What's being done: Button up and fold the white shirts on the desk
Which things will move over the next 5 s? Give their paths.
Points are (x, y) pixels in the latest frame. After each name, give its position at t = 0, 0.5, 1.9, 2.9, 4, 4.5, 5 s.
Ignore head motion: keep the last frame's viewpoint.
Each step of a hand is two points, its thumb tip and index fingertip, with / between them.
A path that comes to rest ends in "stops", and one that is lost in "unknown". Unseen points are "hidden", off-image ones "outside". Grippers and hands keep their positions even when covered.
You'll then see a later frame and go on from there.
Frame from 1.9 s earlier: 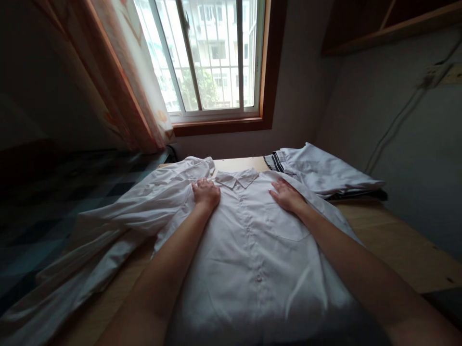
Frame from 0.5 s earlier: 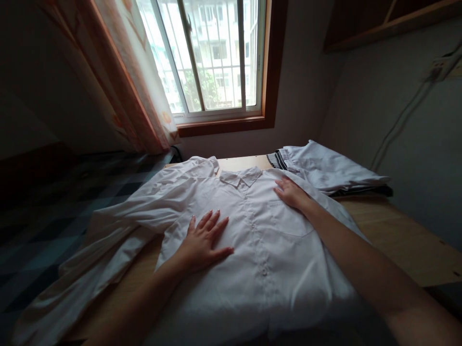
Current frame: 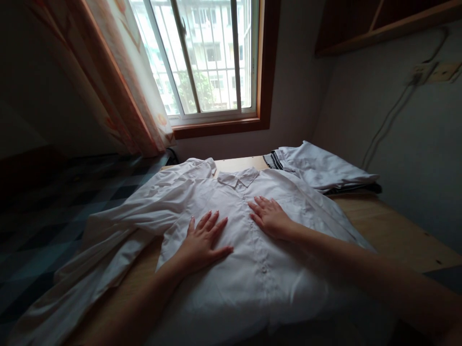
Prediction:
white button-up shirt: (256, 245) (256, 245) (254, 243) (254, 243) (251, 265) (246, 268) (240, 269)
right hand: (252, 212)/(250, 201) (282, 202)/(278, 193) (246, 218)/(243, 207) (289, 184)/(289, 175) (257, 251)/(252, 257) (235, 199)/(226, 187) (250, 193)/(247, 193)

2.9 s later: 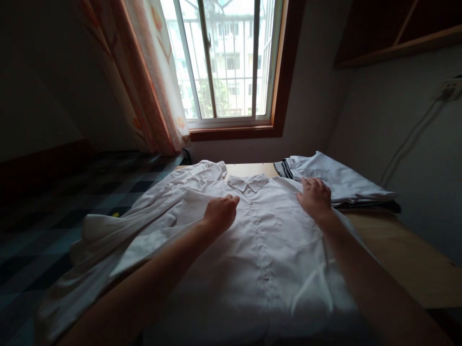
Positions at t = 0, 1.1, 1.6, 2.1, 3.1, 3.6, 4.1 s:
white button-up shirt: (258, 248) (254, 268) (249, 270) (244, 271) (248, 213) (243, 224) (249, 225)
left hand: (230, 208)/(234, 208) (246, 211)/(244, 220) (258, 299)/(253, 286) (255, 254)/(252, 255) (196, 145)/(192, 139) (218, 172)/(214, 165) (233, 283)/(264, 278)
right hand: (299, 193)/(299, 184) (262, 255)/(256, 260) (243, 202)/(235, 190) (259, 198)/(255, 198) (345, 143)/(343, 139) (287, 175)/(285, 165) (289, 250)/(273, 249)

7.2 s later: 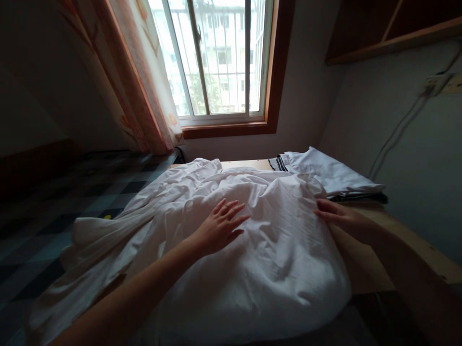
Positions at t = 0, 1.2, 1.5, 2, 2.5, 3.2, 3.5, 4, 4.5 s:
left hand: (241, 232)/(249, 219) (234, 206)/(233, 196) (238, 200)/(233, 190) (233, 200)/(232, 201) (232, 218)/(228, 204) (251, 202)/(248, 192) (251, 200)/(243, 189) (237, 187)/(229, 181) (231, 191)/(231, 193)

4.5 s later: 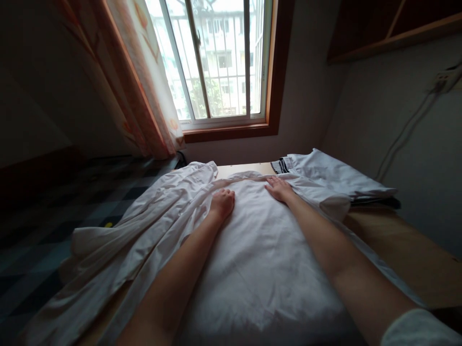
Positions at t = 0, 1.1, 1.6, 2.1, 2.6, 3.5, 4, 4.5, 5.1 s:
left hand: (234, 197)/(234, 198) (185, 224)/(180, 220) unknown
right hand: (265, 185)/(268, 179) (262, 199)/(262, 191) (232, 232)/(230, 217) (256, 197)/(252, 199) (266, 195)/(265, 197) (296, 244)/(297, 250) (349, 233)/(344, 240) (353, 237)/(346, 235) (332, 250)/(321, 243)

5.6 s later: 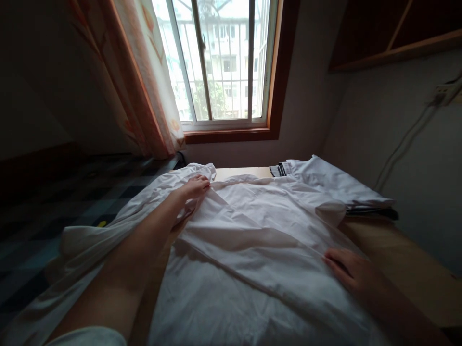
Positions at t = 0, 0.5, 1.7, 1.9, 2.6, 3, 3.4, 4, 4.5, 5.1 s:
left hand: (209, 186)/(210, 189) (203, 184)/(202, 185) (198, 206)/(194, 196) (205, 208)/(212, 201) (213, 203)/(203, 194) (208, 199)/(204, 192) stops
right hand: (325, 258)/(328, 269) (320, 256)/(333, 271) (323, 249)/(327, 254) (322, 250)/(325, 253) (323, 251)/(326, 254) (327, 251)/(329, 252) (219, 234)/(219, 213) (211, 230)/(219, 214) (261, 254)/(262, 232) (316, 280)/(310, 255)

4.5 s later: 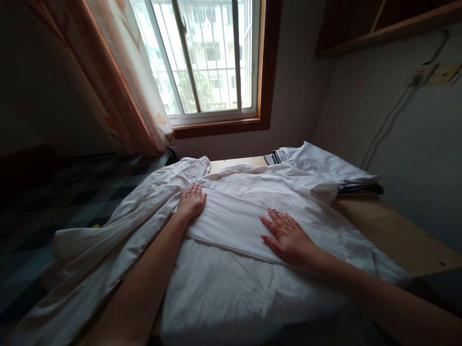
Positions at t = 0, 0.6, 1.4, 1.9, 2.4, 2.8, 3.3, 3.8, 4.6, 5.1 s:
left hand: (204, 194)/(200, 187) (202, 194)/(200, 187) (239, 211)/(234, 198) unknown
right hand: (262, 237)/(261, 218) (314, 255)/(307, 234) (321, 256)/(313, 236) (338, 187)/(342, 171) (335, 185)/(335, 187) (335, 136)/(335, 124) (288, 208)/(286, 214) (268, 213)/(266, 210) (288, 198)/(282, 200) (304, 186)/(305, 183)

